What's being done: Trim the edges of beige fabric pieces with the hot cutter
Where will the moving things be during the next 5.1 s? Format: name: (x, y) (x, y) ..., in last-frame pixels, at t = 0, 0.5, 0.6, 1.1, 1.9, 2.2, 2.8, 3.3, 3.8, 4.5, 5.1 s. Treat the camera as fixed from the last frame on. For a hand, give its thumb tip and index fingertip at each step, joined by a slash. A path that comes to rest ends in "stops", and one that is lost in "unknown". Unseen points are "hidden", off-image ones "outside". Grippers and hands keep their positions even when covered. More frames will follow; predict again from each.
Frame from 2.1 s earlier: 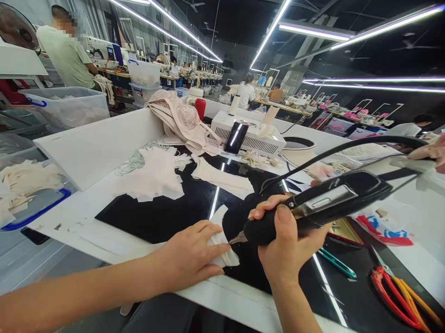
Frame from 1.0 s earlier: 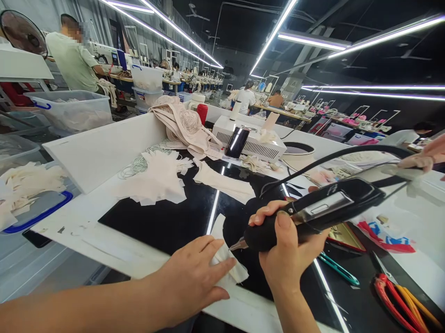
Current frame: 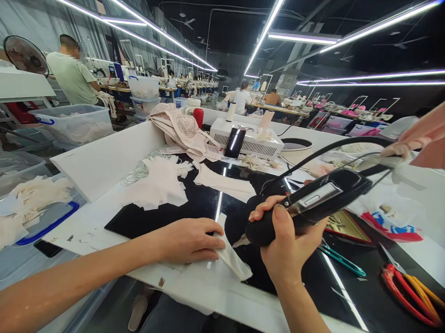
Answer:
black hot cutter: (309, 203) (274, 195) (269, 193) (253, 186) (295, 186) (368, 198) hidden hidden hidden hidden hidden
beige fabric piece: (221, 266) (219, 265) (220, 265) (219, 266) (218, 263) (215, 262) (206, 268) (198, 266) (195, 286) (192, 247) (222, 193)
left hand: (218, 258)/(222, 251) (218, 259)/(223, 251) (218, 258)/(223, 252) (219, 259)/(223, 251) (213, 247)/(225, 250) (212, 240)/(223, 236) (205, 243)/(210, 248) (205, 252)/(194, 242) (211, 267)/(196, 263) (187, 221)/(177, 219) (198, 171)/(186, 172)
right hand: (271, 200)/(294, 201) (264, 193)/(289, 190) (264, 192)/(288, 189) (256, 187)/(285, 181) (251, 180)/(269, 178) (263, 185)/(288, 168) (261, 247)/(258, 234) (220, 241)/(207, 238) (204, 257)/(197, 245) (206, 266)/(206, 266) (239, 196)/(238, 202)

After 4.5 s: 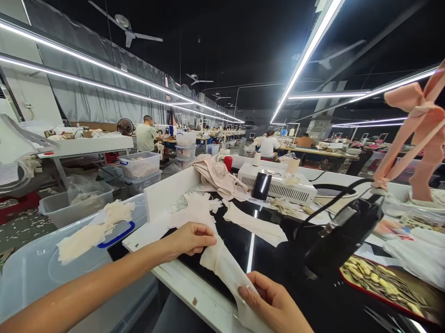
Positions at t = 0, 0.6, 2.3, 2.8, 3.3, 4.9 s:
beige fabric piece: (226, 266) (251, 227) (254, 223) stops
beige fabric piece: hidden hidden (195, 213) (219, 249) (204, 297) (233, 263)
left hand: (223, 240)/(213, 242) (231, 205)/(221, 205) (197, 193)/(194, 192) (225, 228)/(217, 231) (233, 271)/(214, 278) (199, 246)/(198, 252)
right hand: (238, 284)/(237, 296) (267, 233)/(268, 242) (243, 272)/(231, 274) (247, 252)/(236, 263) (229, 299)/(224, 305) (269, 266)/(271, 263)

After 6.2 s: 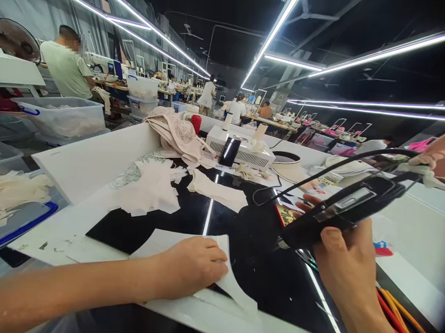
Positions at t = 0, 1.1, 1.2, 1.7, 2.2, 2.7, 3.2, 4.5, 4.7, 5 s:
black hot cutter: (341, 211) (279, 188) (280, 187) (275, 186) (275, 189) (276, 188) (276, 188) (276, 189) (282, 187) (276, 189)
left hand: (217, 266)/(216, 276) (226, 264)/(228, 260) (226, 263)/(227, 260) (226, 263)/(227, 258) (225, 264)/(226, 260) (223, 264)/(224, 256) (225, 267)/(223, 251) (224, 267)/(223, 254) stops
right hand: (317, 218)/(325, 199) (266, 189)/(275, 177) (266, 188)/(275, 175) (262, 188)/(270, 174) (261, 190)/(268, 181) (260, 191)/(268, 182) (260, 192)/(269, 181) (260, 190)/(270, 183) (265, 189)/(274, 182) (259, 191)/(270, 183)

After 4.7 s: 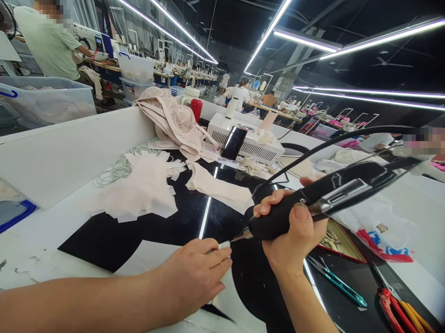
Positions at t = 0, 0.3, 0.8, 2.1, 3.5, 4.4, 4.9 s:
black hot cutter: (318, 200) (309, 200) (308, 200) (302, 202) (359, 243) (362, 253) (362, 258)
beige fabric piece: (189, 270) (190, 270) (189, 270) (190, 270) (193, 247) (180, 251) (177, 249)
left hand: (228, 282)/(228, 264) (228, 283)/(225, 267) (228, 282)/(223, 268) (227, 278)/(226, 262) (215, 254)/(220, 231) (246, 277)/(237, 290) (252, 276)/(238, 284)
right hand: (291, 198)/(299, 187) (281, 201)/(292, 188) (279, 199)/(291, 188) (274, 202)/(287, 186) (315, 235)/(329, 213) (324, 239)/(336, 219) unknown

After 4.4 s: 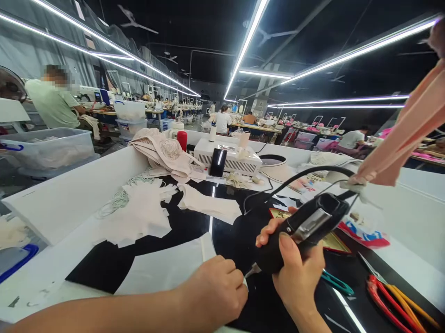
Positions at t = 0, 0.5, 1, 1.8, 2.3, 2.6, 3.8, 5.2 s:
black hot cutter: (302, 233) (301, 236) (300, 240) (301, 229) (300, 229) (306, 227) (309, 236) (317, 241)
left hand: (240, 283)/(232, 298) (247, 284)/(234, 293) (244, 281)/(233, 284) (241, 276)/(232, 287) (243, 279)/(237, 287) (243, 281)/(239, 288) (243, 283)/(239, 289) (218, 271)/(225, 281)

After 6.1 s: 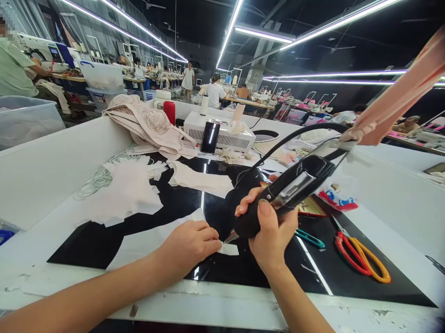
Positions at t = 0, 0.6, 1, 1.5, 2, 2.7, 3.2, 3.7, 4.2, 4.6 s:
black hot cutter: (284, 196) (295, 199) (295, 203) (297, 206) (303, 210) (298, 199) (295, 201) (289, 199) (278, 199) (285, 195)
beige fabric piece: (167, 239) (167, 239) (166, 240) (166, 239) (166, 240) (191, 249) (182, 270) (179, 270) stops
left hand: (211, 244)/(218, 249) (210, 244)/(217, 249) (210, 245)/(218, 250) (210, 245)/(217, 249) (210, 243)/(216, 249) (199, 252)/(201, 257) (222, 264)/(232, 244) (217, 262)/(224, 247) (213, 263)/(220, 246) (213, 263)/(220, 247)
right hand: (256, 197)/(268, 183) (267, 199)/(279, 185) (269, 206)/(279, 190) (268, 208)/(279, 191) (272, 208)/(283, 196) (274, 195)/(285, 181) (272, 201)/(283, 185) (262, 199)/(272, 194) (254, 199)/(263, 194) (260, 196)/(270, 191)

